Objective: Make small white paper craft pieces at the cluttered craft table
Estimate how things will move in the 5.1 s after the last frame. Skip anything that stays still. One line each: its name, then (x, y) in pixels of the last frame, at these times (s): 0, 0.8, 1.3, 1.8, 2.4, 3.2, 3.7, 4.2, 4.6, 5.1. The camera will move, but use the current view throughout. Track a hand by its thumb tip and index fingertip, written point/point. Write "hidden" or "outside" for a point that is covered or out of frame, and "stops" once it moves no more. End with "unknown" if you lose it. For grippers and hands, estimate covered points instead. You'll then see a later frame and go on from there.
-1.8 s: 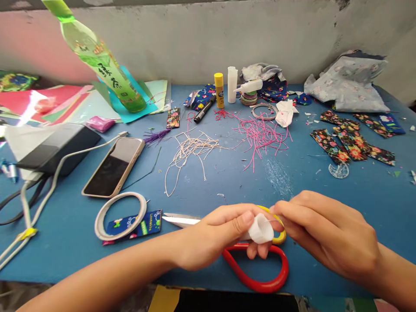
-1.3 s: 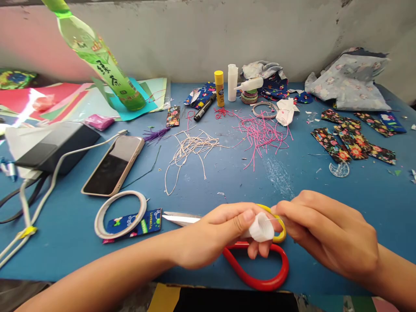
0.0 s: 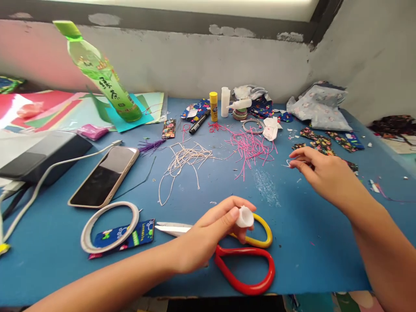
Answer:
small white paper cone: (244, 218) (250, 229) (247, 226) (249, 229) (251, 240) (250, 254) (247, 253) (241, 253) (240, 233) (241, 232)
left hand: (245, 206)/(255, 214) (262, 249)/(261, 237) (260, 243)/(264, 240) (259, 238)/(260, 246) (256, 233)/(252, 258) (259, 239)/(247, 277) (254, 233)/(243, 275) (250, 225)/(228, 270) (253, 237)/(249, 241) (252, 241)/(250, 232)
right hand: (293, 161)/(289, 159) (263, 223)/(255, 224) (262, 223)/(259, 231) (253, 226)/(258, 229) (259, 234)/(263, 237) (259, 249)/(256, 257) (268, 250)/(249, 253) (265, 252)/(247, 250) (256, 235)/(247, 235) (253, 226)/(245, 226)

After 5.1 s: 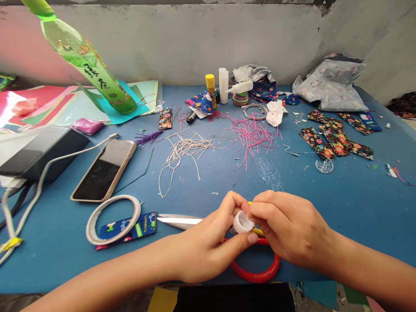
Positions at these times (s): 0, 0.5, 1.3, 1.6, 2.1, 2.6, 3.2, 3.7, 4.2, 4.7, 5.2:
small white paper cone: (243, 223) (245, 215) (246, 218) (243, 216) (241, 211) (242, 216) (241, 212) (248, 224) (251, 236) (251, 221) (254, 223)
left hand: (256, 233)/(253, 223) (247, 222)/(255, 212) (250, 226)/(254, 211) (247, 227)/(254, 208) (244, 221)/(251, 206) (243, 221)/(256, 205) (240, 220)/(251, 197) (238, 227)/(258, 217) (251, 235)/(260, 238) (250, 226)/(250, 217) (249, 230)/(254, 227)
right hand: (257, 217)/(248, 217) (258, 207)/(250, 209) (258, 214)/(259, 225) (255, 218)/(255, 224) (252, 217)/(249, 218) (246, 216)/(248, 227) (252, 204)/(254, 220) (257, 192)/(259, 202) (289, 213)/(301, 218) (363, 272)/(360, 282) (251, 219)/(240, 212)

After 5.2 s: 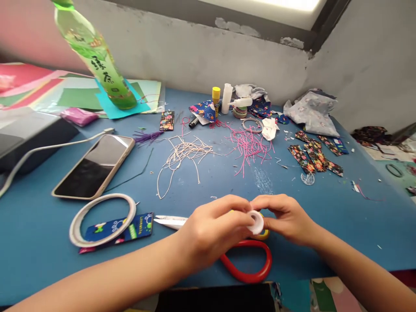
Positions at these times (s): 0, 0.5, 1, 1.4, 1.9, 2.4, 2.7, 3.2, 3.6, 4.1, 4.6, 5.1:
small white paper cone: (255, 223) (256, 225) (256, 225) (255, 225) (253, 228) (254, 229) (255, 229) (253, 228) (256, 235) (256, 227) (259, 230) (248, 226)
left hand: (253, 228)/(257, 226) (254, 233)/(259, 231) (254, 227)/(251, 231) (252, 227)/(253, 227) (253, 230)/(256, 238) (251, 231)/(251, 234) (251, 227)/(253, 227) (254, 230)/(261, 237) (251, 227)/(255, 231) (238, 202)/(231, 222) (228, 192)/(240, 192) (247, 222)/(247, 223)
right hand: (251, 220)/(243, 214) (260, 219)/(251, 217) (260, 218)/(250, 218) (257, 218)/(246, 219) (253, 222)/(244, 223) (256, 220)/(244, 223) (255, 222)/(243, 223) (252, 225)/(241, 227) (251, 229)/(242, 233) (253, 230)/(249, 246) (256, 229)/(251, 244) (248, 233)/(237, 235)

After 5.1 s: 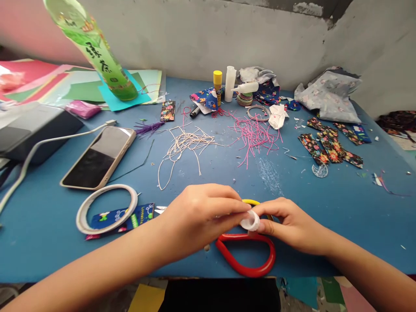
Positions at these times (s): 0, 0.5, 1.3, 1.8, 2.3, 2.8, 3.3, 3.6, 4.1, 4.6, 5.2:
small white paper cone: (250, 221) (246, 225) (257, 227) (257, 227) (257, 226) (259, 220) (250, 221) (249, 226) (250, 224) (245, 226) (251, 226)
left hand: (248, 216)/(249, 217) (240, 220)/(234, 224) (252, 249)/(259, 226) (240, 239)/(241, 238) (245, 235)/(244, 232) (253, 232)/(255, 223) (245, 214)/(244, 219) (251, 221)/(242, 229) (248, 220)/(249, 225) (244, 218)/(237, 224) (249, 222)/(243, 225)
right hand: (250, 227)/(239, 229) (245, 234)/(244, 243) (254, 231)/(253, 250) (254, 230)/(252, 249) (255, 226)/(255, 247) (260, 223)/(256, 238) (253, 223)/(241, 226) (252, 230)/(240, 235) (250, 230)/(239, 238) (244, 235)/(239, 240) (248, 233)/(235, 229)

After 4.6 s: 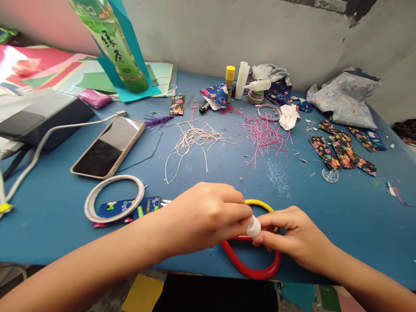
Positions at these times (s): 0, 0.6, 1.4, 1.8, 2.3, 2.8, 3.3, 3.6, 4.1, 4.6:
small white paper cone: (254, 227) (260, 228) (263, 229) (267, 222) (261, 225) (268, 217) (268, 220) (263, 217) (253, 221) (254, 222)
left hand: (254, 219)/(245, 225) (260, 224)/(253, 226) (248, 212)/(242, 230) (259, 215)/(260, 219) (260, 215)/(266, 217) (255, 212)/(259, 222) (246, 187)/(237, 203) (250, 199)/(252, 203) (252, 214)/(249, 223) (250, 215)/(250, 224)
right hand: (251, 237)/(245, 241) (256, 235)/(243, 229) (260, 236)/(247, 237) (262, 231)/(250, 221) (261, 228)/(250, 224) (265, 223)/(255, 219) (266, 225)/(264, 222) (262, 229)/(256, 224) (258, 226)/(255, 230) (260, 227)/(253, 226)

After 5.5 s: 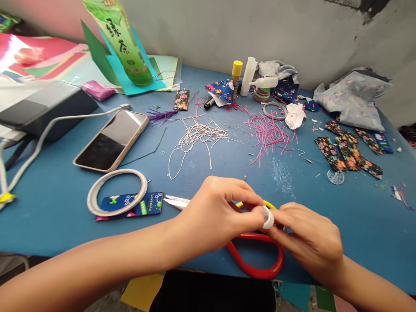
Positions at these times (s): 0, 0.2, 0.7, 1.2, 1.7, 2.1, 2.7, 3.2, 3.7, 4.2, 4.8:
small white paper cone: (268, 218) (268, 218) (268, 223) (269, 218) (273, 220) (264, 218) (265, 224) (266, 228) (266, 226) (265, 228) (270, 228)
left hand: (263, 212)/(271, 220) (262, 212)/(272, 221) (272, 220)/(271, 221) (267, 211)/(276, 220) (271, 212)/(274, 214) (263, 211)/(258, 218) (263, 215)/(256, 218) (264, 225)/(256, 230) (264, 219)/(261, 221) (264, 225)/(256, 228) (258, 232)/(264, 236)
right hand: (269, 223)/(259, 221) (269, 224)/(261, 220) (265, 226)/(257, 227) (268, 223)/(258, 223) (270, 228)/(263, 230) (265, 223)/(260, 224) (267, 227)/(261, 226) (268, 227)/(265, 227) (268, 224)/(263, 226) (266, 226)/(262, 226) (271, 232)/(267, 227)

